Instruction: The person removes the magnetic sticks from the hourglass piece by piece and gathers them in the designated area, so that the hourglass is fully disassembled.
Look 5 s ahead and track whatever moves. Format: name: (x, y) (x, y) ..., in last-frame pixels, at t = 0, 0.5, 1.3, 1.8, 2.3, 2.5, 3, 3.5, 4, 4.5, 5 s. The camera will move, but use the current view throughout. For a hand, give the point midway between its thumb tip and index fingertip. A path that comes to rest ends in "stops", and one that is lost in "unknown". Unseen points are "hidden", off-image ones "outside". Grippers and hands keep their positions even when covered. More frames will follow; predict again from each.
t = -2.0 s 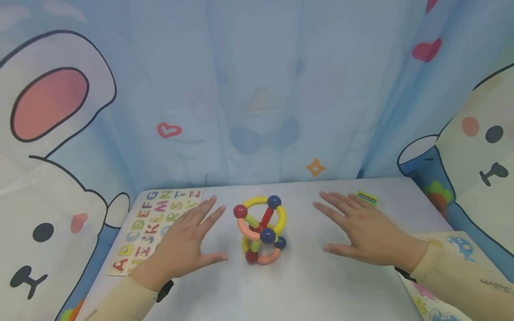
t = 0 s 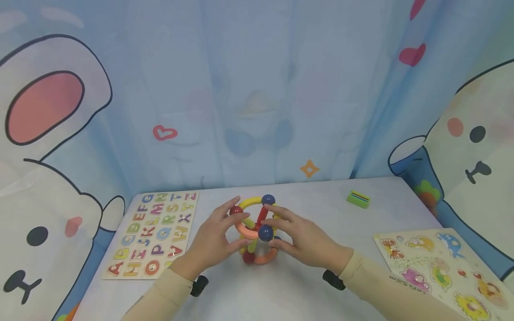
pink curved magnetic stick: (246, 232) (246, 231) (251, 234) (251, 234) (252, 234) (251, 235) (250, 235) (251, 235) (249, 238) (247, 246) (224, 267)
left hand: (265, 227) (263, 221) (272, 232) (273, 233) (272, 234) (274, 233) (272, 233) (273, 233) (270, 235) (269, 243) (249, 260)

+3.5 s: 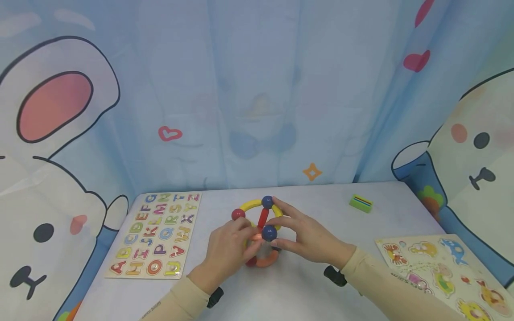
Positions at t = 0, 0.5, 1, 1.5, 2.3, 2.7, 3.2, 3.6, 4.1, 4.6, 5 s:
pink curved magnetic stick: (254, 236) (251, 240) (249, 248) (226, 268) (206, 281) (202, 279) stops
red magnetic ball: (238, 215) (238, 215) (238, 215) (238, 215) (238, 215) (238, 215) (238, 215) (239, 214) (239, 215) (242, 228) (242, 229)
left hand: (275, 235) (273, 236) (271, 244) (251, 262) (231, 272) (228, 272) (254, 218) (260, 214) (264, 223) (266, 232) (268, 235)
right hand: (284, 234) (283, 234) (284, 234) (284, 234) (284, 234) (284, 234) (283, 229) (288, 217) (283, 224) stops

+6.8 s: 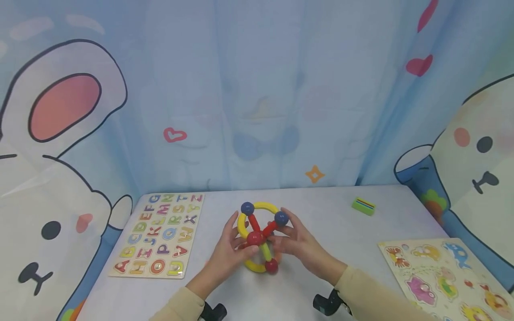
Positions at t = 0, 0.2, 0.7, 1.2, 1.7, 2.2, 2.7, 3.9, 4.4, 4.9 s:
red magnetic ball: (255, 239) (255, 239) (260, 237) (270, 237) stops
yellow curved magnetic stick: (242, 226) (242, 226) (242, 229) (249, 237) stops
left hand: (262, 225) (264, 226) (265, 227) (260, 227) (272, 239) stops
right hand: (289, 222) (289, 226) (287, 223) (287, 223) (279, 237) stops

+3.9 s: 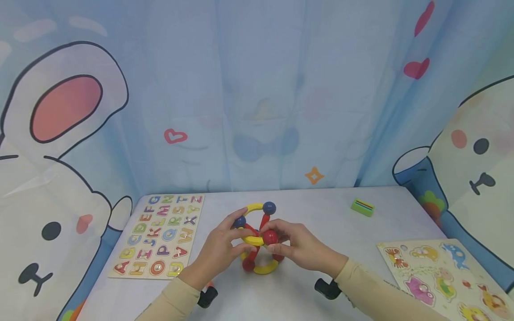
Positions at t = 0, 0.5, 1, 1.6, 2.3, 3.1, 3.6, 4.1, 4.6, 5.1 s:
red magnetic ball: (271, 237) (270, 237) (271, 238) (277, 229) (310, 232) (313, 233) (312, 238) stops
right hand: (277, 237) (277, 237) (277, 237) (285, 229) (318, 232) (323, 232) (325, 224) (281, 206) (277, 208) (276, 210)

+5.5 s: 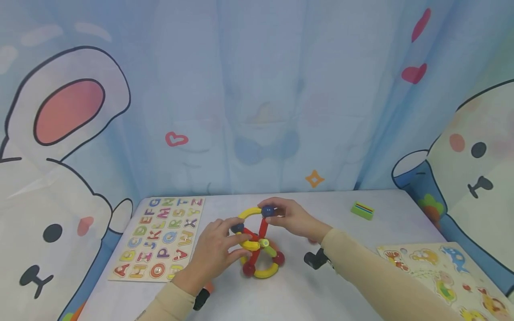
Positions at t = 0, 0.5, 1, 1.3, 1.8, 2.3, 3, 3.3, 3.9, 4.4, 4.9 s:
yellow curved magnetic stick: (249, 244) (251, 246) (251, 246) (251, 247) (250, 249) (247, 258) (220, 279) (220, 280) (216, 285) (211, 283) (211, 283)
left hand: (266, 243) (268, 244) (268, 245) (267, 246) (266, 247) (263, 256) (237, 276) (238, 278) (239, 284) (247, 241) (261, 226)

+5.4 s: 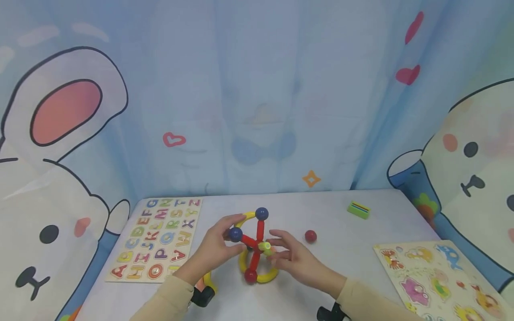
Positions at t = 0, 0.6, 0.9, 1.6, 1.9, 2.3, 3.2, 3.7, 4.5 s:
magnetic stick-and-ball hourglass: (255, 245) (256, 246) (259, 246) (259, 247) (258, 246) (258, 247) (265, 254) (268, 255) (262, 254)
left hand: (261, 229) (261, 233) (262, 234) (259, 232) (256, 233) (255, 233) (267, 238) (270, 240) (272, 239)
right hand: (283, 241) (279, 246) (280, 244) (279, 244) (277, 243) (274, 244) (280, 247) (302, 240) (271, 258)

